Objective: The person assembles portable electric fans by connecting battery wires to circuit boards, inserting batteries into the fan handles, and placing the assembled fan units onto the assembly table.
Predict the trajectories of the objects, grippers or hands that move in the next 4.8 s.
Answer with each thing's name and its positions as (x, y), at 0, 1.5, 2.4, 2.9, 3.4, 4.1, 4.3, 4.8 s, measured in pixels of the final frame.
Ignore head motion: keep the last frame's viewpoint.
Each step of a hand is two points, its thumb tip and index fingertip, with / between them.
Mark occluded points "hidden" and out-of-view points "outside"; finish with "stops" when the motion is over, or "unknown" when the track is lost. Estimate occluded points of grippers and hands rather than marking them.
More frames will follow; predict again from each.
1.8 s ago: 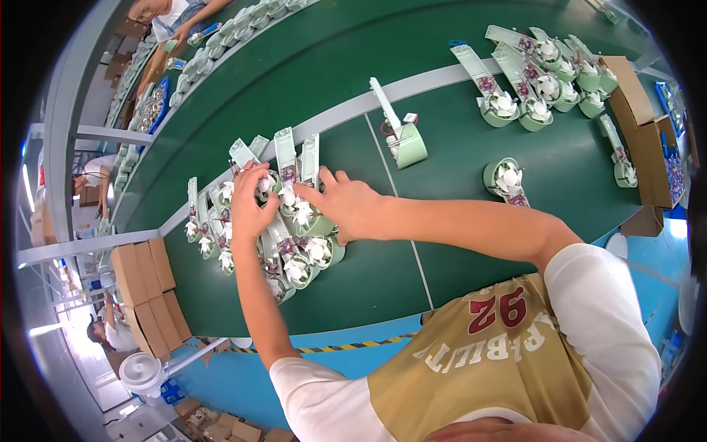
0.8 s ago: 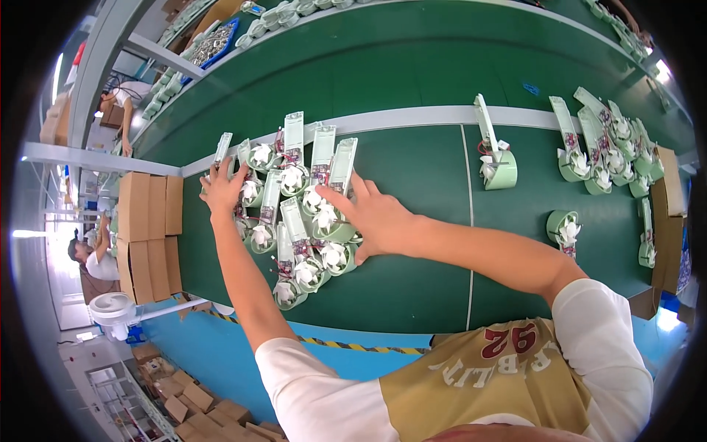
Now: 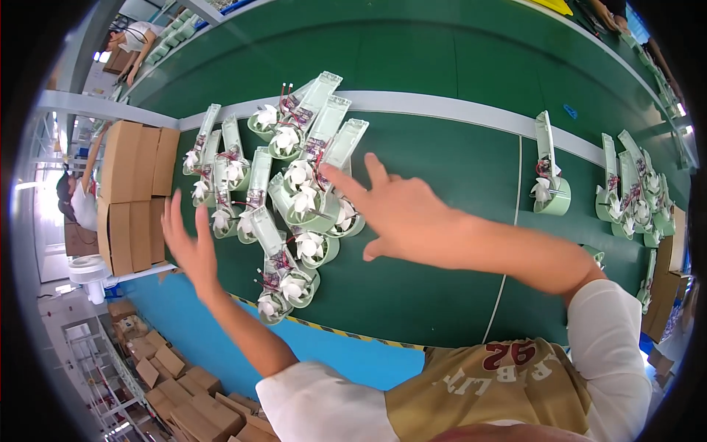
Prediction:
mint green handheld fan: (594, 257) (594, 257) (562, 284) (563, 282) (561, 282) (553, 275) (550, 275) (545, 277)
blue cylindrical battery: (584, 312) (584, 312) (553, 313) (547, 307) (545, 302) (546, 315) (546, 319) (539, 308)
left hand: (197, 210)/(178, 194) (526, 307)/(528, 307) (537, 285)/(571, 249) (540, 303)/(569, 246) (541, 302)/(570, 248) (532, 275)/(531, 267) (532, 279)/(526, 272) (530, 276)/(526, 281)
right hand: (377, 248)/(330, 173) (565, 313)/(577, 290) (554, 329)/(549, 314) (545, 329)/(553, 311) (541, 322)/(551, 309) (543, 288)/(547, 285) (542, 286)/(545, 286) (537, 287)/(544, 280)

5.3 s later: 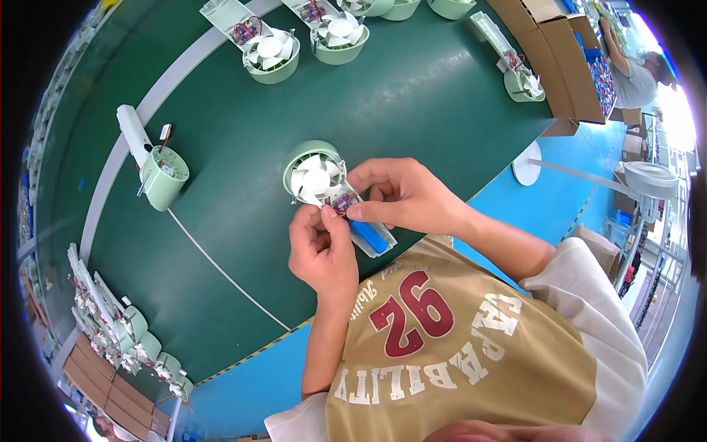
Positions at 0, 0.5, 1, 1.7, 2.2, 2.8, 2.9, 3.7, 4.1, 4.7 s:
mint green handheld fan: (335, 197) (263, 200) (114, 49) (94, 67) stops
mint green handheld fan: (155, 164) (155, 164) (155, 164) (151, 165) (287, 195) (315, 219) (321, 217) (287, 181) stops
blue cylindrical battery: (368, 235) (316, 248) (124, 58) (99, 73) stops
blue cylindrical battery: hidden hidden hidden hidden hidden hidden hidden hidden (605, 46) (425, 220)
left hand: (330, 209)/(319, 204) (251, 213)/(244, 204) (109, 47)/(111, 53) (164, 170)/(148, 183) (278, 222)/(262, 186) (301, 248)/(254, 208) (294, 241)/(252, 204) (232, 211)/(197, 173) (194, 296)/(156, 273) (375, 250)/(359, 231)
right hand: (352, 214)/(346, 195) (377, 222)/(370, 177) (400, 197)/(402, 194) (400, 194)/(404, 192) (392, 190)/(389, 181) (599, 47)/(596, 37) (604, 50)/(603, 41) (563, 64)/(554, 57) (588, 46)/(587, 36) (399, 222)/(398, 225)

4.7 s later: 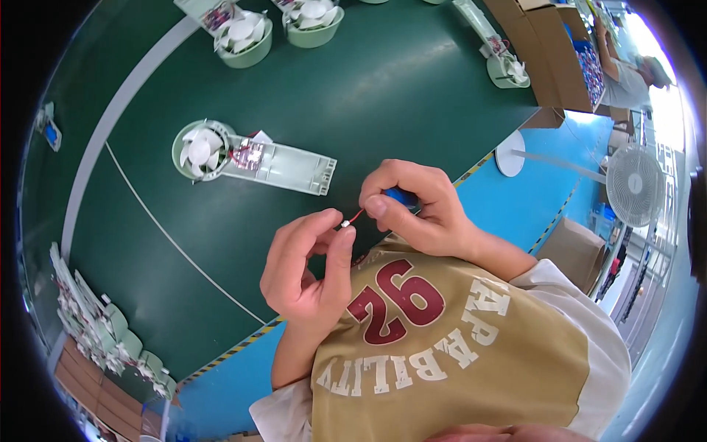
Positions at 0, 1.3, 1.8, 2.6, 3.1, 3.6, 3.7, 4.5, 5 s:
mint green handheld fan: (246, 157) (260, 164) (265, 161) (265, 167) (263, 167) (280, 157) (280, 158) (279, 164) (277, 167)
blue cylindrical battery: (400, 198) (304, 136) (292, 149) (298, 176) (301, 191) (332, 184) (330, 186) (324, 177) (315, 181)
left hand: (345, 232)/(326, 211) (212, 131)/(204, 107) (222, 125)/(212, 105) (226, 125)/(220, 102) (234, 128)/(222, 108) (252, 123)/(241, 103) (249, 124)/(240, 103) (253, 129)/(250, 108) (252, 131)/(248, 111)
right hand: (370, 200)/(370, 204) (291, 141)/(281, 140) (286, 145)/(275, 145) (302, 153)/(283, 159) (315, 180)/(284, 164) (349, 199)/(339, 166) (349, 200)/(343, 168) (341, 189)/(351, 176) (342, 194)/(348, 185)

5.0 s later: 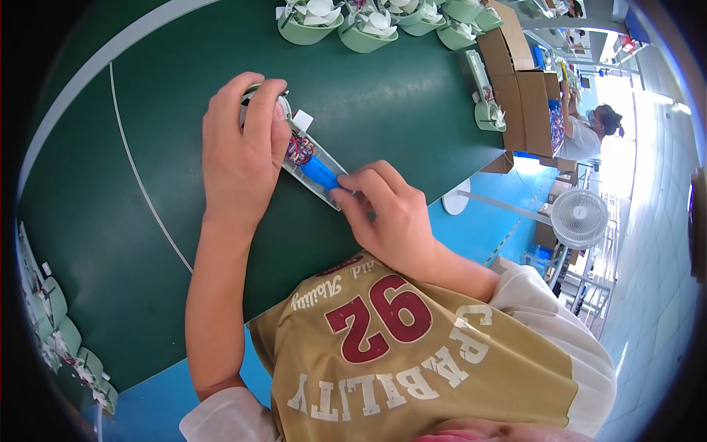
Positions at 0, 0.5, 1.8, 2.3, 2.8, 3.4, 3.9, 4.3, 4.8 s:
mint green handheld fan: (296, 148) (281, 145) (174, 84) hidden hidden hidden hidden hidden hidden
mint green handheld fan: hidden hidden hidden hidden hidden (221, 90) (286, 139) (278, 135) (278, 135)
blue cylindrical battery: (323, 175) (317, 185) (195, 109) hidden hidden hidden hidden hidden hidden
left hand: (272, 106)/(279, 82) (239, 165)/(238, 157) (157, 74)/(167, 90) unknown
right hand: (339, 195)/(349, 186) (309, 164)/(314, 139) (319, 158)/(325, 136) (371, 176)/(375, 170) (369, 178)/(373, 171) (433, 137)/(438, 132) (539, 96)/(539, 91) unknown

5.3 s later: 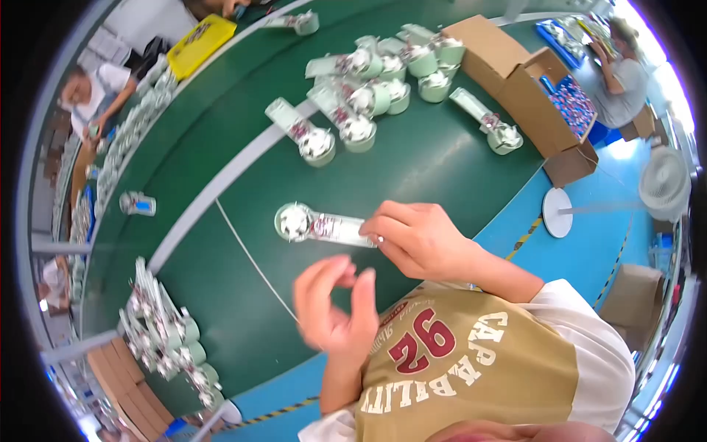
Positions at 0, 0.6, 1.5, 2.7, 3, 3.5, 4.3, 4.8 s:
mint green handheld fan: (321, 227) (321, 227) (321, 227) (335, 225) (335, 226) (340, 226) stops
blue cylindrical battery: (416, 213) (394, 252) (391, 255) (375, 212) (372, 212) (371, 213) (371, 218) (365, 230)
left hand: (351, 287)/(334, 271) (365, 263)/(360, 259) (363, 272)/(355, 264) (307, 202)/(300, 186) (305, 202)/(300, 187) (309, 200)/(303, 187) stops
right hand: (385, 240)/(372, 234) (378, 260)/(369, 257) (372, 268)/(368, 266) (356, 222)/(351, 217) (352, 222)/(348, 217) (352, 218)/(346, 214) (353, 220)/(349, 218) (354, 222)/(347, 223)

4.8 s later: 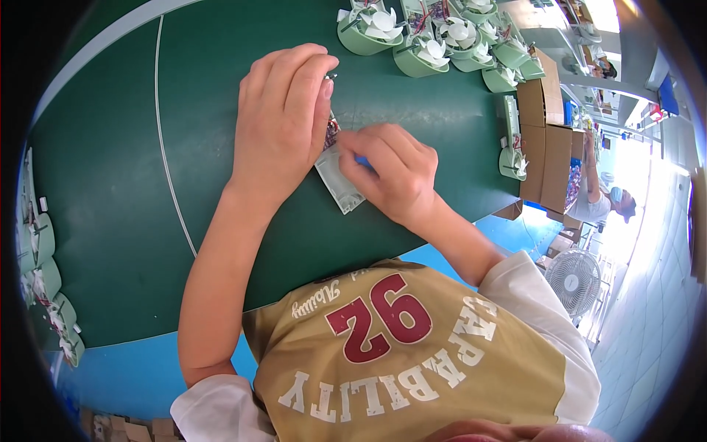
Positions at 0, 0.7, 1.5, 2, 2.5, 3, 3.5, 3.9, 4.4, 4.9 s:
mint green handheld fan: (331, 144) (326, 137) (328, 136) (329, 135) (331, 134) (338, 130) (343, 130) (330, 114) (305, 126) (303, 135)
blue cylindrical battery: (366, 162) (367, 179) (347, 164) (346, 162) (347, 167) (349, 159) (355, 155) (353, 155) (349, 162) (345, 170)
right hand: (351, 144)/(350, 140) (368, 201)/(371, 165) (354, 185)/(360, 166) (355, 184)/(359, 169) (356, 183)/(361, 169) (357, 184)/(364, 154) (361, 178)/(366, 159) (363, 177)/(367, 155) (333, 143)/(332, 127) (327, 154)/(327, 152)

